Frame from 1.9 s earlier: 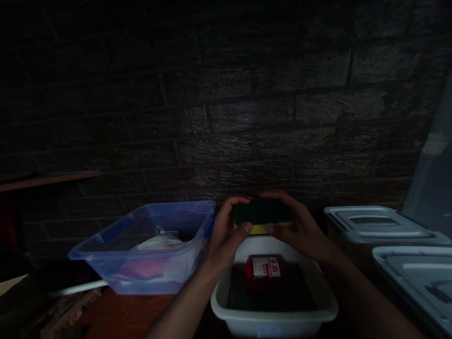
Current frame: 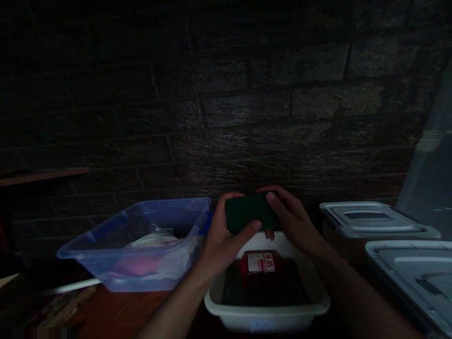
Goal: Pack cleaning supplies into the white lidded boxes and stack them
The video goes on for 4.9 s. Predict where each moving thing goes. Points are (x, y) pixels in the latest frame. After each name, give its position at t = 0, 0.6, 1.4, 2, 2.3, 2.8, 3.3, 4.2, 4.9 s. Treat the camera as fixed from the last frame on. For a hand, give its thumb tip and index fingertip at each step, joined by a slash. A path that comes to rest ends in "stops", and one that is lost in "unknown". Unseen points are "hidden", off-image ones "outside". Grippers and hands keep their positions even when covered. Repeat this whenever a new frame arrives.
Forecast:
yellow and green sponge: (253, 213) (255, 213) (256, 214) (248, 211) (252, 208) (256, 208) (257, 204) (259, 205) (254, 200)
left hand: (254, 217)/(242, 200) (247, 213)/(244, 201) (235, 208)/(241, 201) (234, 206)/(239, 201) (223, 204)/(236, 191) (242, 211)/(238, 190) (249, 214)/(237, 187) (257, 221)/(250, 198) (236, 205)/(238, 191)
right hand: (266, 199)/(259, 194) (262, 205)/(258, 193) (257, 217)/(257, 204) (258, 211)/(253, 197) (258, 213)/(256, 195) (265, 216)/(263, 189) (261, 207)/(261, 196) (277, 187)/(267, 188) (268, 197)/(266, 182)

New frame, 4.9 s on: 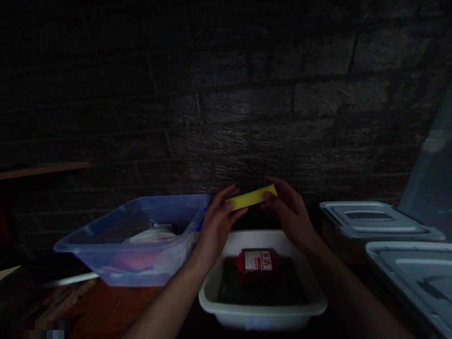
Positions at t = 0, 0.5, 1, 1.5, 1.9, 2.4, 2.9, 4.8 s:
yellow and green sponge: (251, 198) (238, 204) (245, 198) (246, 205) (249, 203) (251, 202) (252, 203) hidden
left hand: (232, 202)/(236, 188) (223, 197)/(229, 187) unknown
right hand: (266, 195)/(265, 180) (247, 221)/(240, 195) (252, 213)/(252, 188) (260, 201)/(256, 203) (278, 184)/(275, 198) (265, 191)/(262, 189) (266, 200)/(266, 185) (275, 286)/(276, 285)

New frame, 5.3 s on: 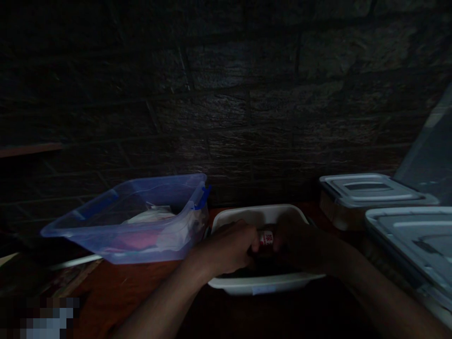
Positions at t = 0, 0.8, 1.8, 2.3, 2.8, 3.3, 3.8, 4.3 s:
grey box lid with handle: (420, 243) (420, 243) (420, 243) (429, 239) (429, 228) (323, 168) (267, 211) (263, 224)
left hand: (253, 267)/(258, 254) (248, 259)/(255, 256) (326, 262)/(323, 266) (417, 240)/(382, 240) (416, 221)/(399, 206) (273, 183)/(273, 178) (186, 220)/(199, 211) (207, 236)/(208, 217)
right hand: (282, 256)/(277, 250) (285, 261)/(280, 254) outside outside outside outside/(446, 184) (356, 214)/(330, 206) (327, 227)/(312, 219)

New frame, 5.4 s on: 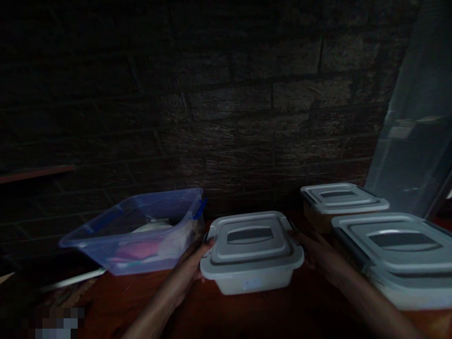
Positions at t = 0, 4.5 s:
left hand: (215, 240)/(218, 245) (201, 239)/(205, 245)
right hand: (290, 233)/(296, 247) (294, 229)/(282, 230)

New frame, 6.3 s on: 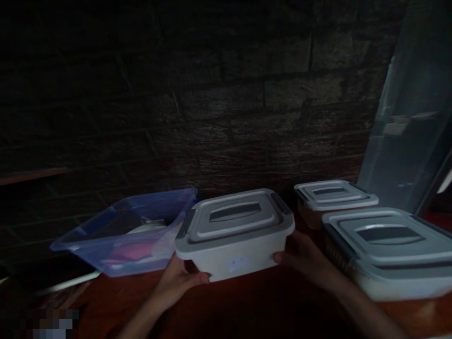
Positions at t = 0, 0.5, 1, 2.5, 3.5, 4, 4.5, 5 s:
grey box lid with handle: (234, 218) (245, 181) (391, 131) (407, 187) (406, 189) (406, 188) (405, 187) (402, 188)
white plastic storage box: (237, 250) (248, 223) (404, 179) (423, 224) (419, 228) stops
left hand: (208, 271)/(205, 247) (213, 240)/(202, 221) (357, 205)/(314, 166) (396, 246)/(356, 207) (396, 268)/(356, 222) (393, 265)/(357, 228) (388, 246)/(350, 206) (382, 249)/(344, 206)
right hand: (277, 258)/(269, 233) (314, 236)/(296, 205) outside/(428, 178) outside/(445, 218) outside/(448, 222) outside/(446, 222) outside/(443, 217) outside/(445, 219)

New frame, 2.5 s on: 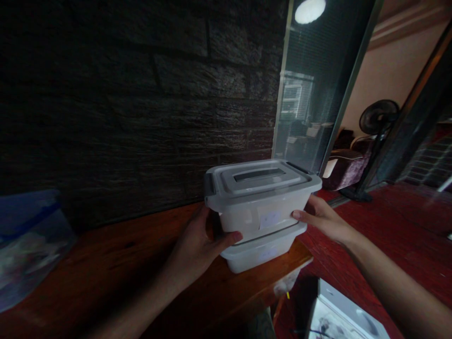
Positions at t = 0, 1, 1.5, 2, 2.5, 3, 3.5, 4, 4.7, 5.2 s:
left hand: (240, 232)/(227, 199) (243, 250)/(229, 214) (241, 248)/(228, 219) (237, 233)/(227, 199) (235, 235)/(224, 199) (235, 238)/(224, 204) (233, 260)/(218, 210) (235, 259)/(218, 213) stops
right hand: (294, 214)/(287, 200) (292, 223)/(288, 203) (294, 224)/(289, 204) (299, 220)/(288, 200) (297, 221)/(289, 201) (300, 223)/(287, 197) (306, 239)/(286, 204) (307, 237)/(287, 206) (307, 236)/(287, 205) (304, 230)/(289, 202)

